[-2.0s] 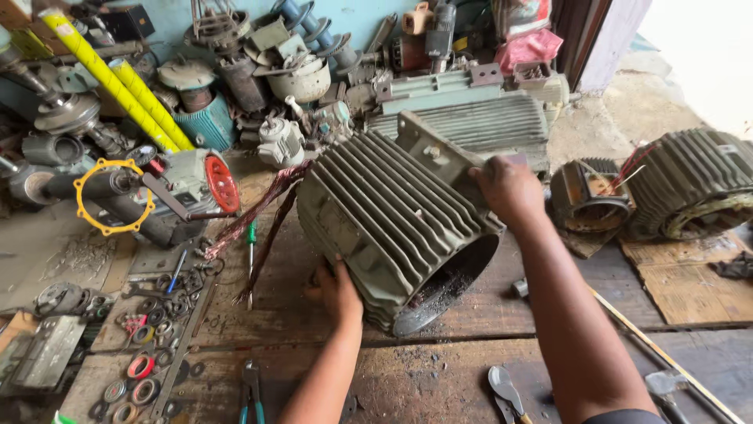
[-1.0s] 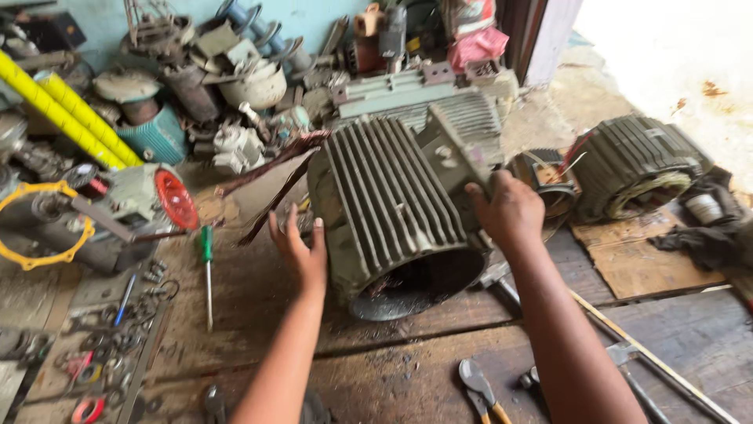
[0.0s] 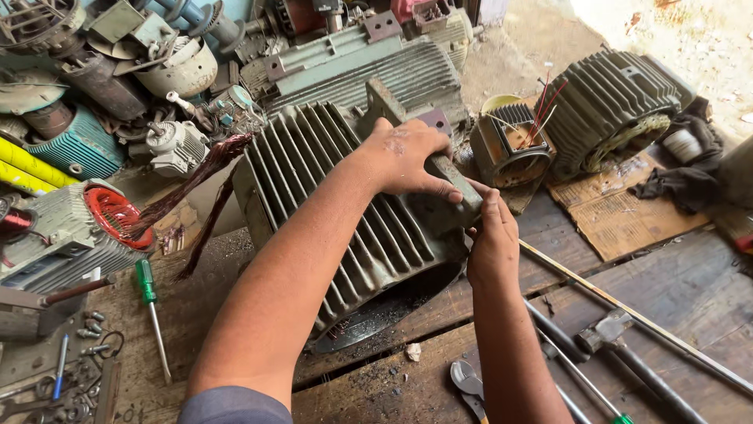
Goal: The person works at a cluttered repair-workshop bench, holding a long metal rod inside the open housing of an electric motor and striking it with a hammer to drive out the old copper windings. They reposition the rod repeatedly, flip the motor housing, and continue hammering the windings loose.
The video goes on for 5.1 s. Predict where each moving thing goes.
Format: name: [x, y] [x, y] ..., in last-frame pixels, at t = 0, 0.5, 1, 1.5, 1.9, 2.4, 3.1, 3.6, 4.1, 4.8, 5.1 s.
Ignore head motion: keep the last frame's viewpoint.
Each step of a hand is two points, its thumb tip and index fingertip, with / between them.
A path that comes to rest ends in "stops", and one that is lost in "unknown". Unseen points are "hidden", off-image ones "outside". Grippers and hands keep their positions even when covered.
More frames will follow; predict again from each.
large grey-green finned motor housing: [351, 218] [334, 218] [291, 236] [282, 249] [257, 265] [265, 261] [252, 265] stops
left hand: [456, 204]/[440, 157] [430, 210]/[415, 162] [356, 240]/[350, 170] [247, 292]/[254, 204] [185, 332]/[170, 221] [219, 305]/[198, 214] outside outside outside outside outside
right hand: [494, 193]/[468, 183] [443, 205]/[437, 183] [365, 250]/[372, 199] [392, 248]/[398, 222] [373, 254]/[378, 226] [365, 247]/[375, 216] outside outside outside outside outside

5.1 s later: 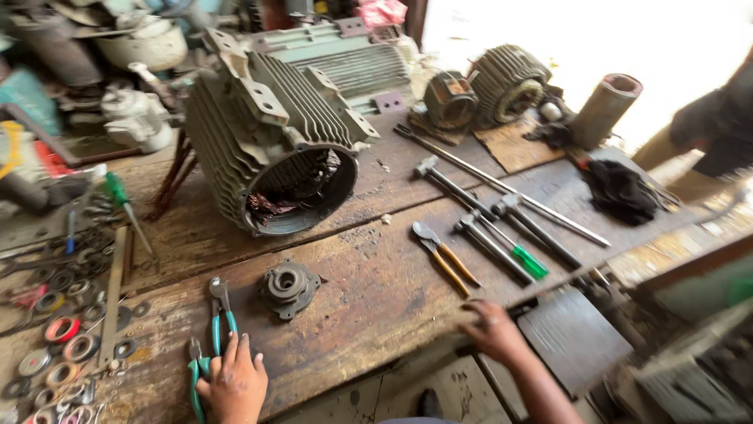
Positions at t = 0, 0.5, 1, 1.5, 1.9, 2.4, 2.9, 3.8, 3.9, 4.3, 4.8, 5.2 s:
long green-handled screwdriver: [508, 243] [504, 244] [482, 245] [383, 239] [374, 235] [377, 241] [397, 201] [414, 237] [404, 238] [389, 218] [387, 222] [387, 227]
left hand: [261, 354]/[245, 331] [233, 358]/[214, 353] [227, 369]/[190, 360] [212, 321]/[168, 312] [272, 205]/[228, 187] [274, 215]/[227, 202] [273, 216]/[228, 200] [274, 232]/[251, 214] [273, 235]/[251, 217] [273, 225]/[252, 206] [271, 213]/[229, 190] [271, 221]/[233, 199]
right hand: [459, 321]/[467, 303] [512, 261]/[516, 246] [523, 285]/[509, 264] [414, 266]/[416, 263] [394, 257]/[401, 250] [396, 261]/[405, 259] [422, 215]/[440, 220] [444, 260]/[463, 253] [439, 261]/[457, 253] [431, 243]/[426, 230] [407, 242]/[417, 239] [407, 249]/[421, 245]

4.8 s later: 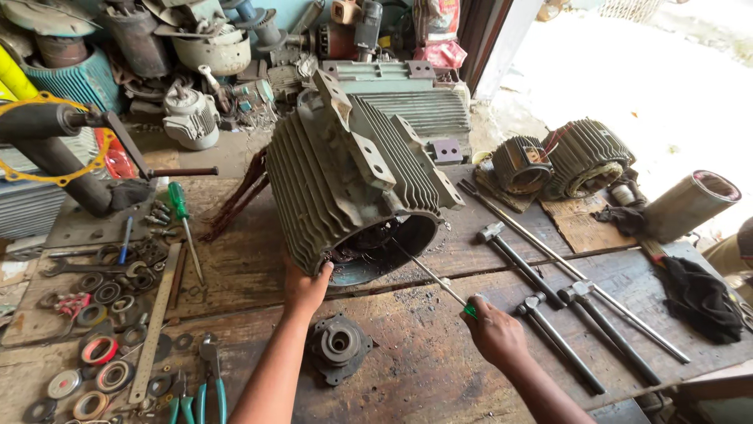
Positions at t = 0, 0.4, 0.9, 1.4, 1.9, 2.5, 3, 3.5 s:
long green-handled screwdriver: [445, 286] [443, 292] [429, 308] [416, 299] [420, 294] [433, 296] [437, 293] [423, 306]
left hand: [331, 258]/[294, 227] [328, 265]/[295, 235] [317, 279]/[299, 253] [316, 266]/[298, 255] [320, 267]/[303, 247] [324, 271]/[305, 245] [328, 266]/[306, 238] [321, 277]/[299, 249]
right hand: [463, 312]/[472, 308] [461, 319]/[475, 317] [448, 336]/[460, 330] [433, 333]/[441, 322] [443, 323]/[448, 306] [454, 330]/[470, 332] [452, 322]/[469, 325] [441, 331]/[452, 325]

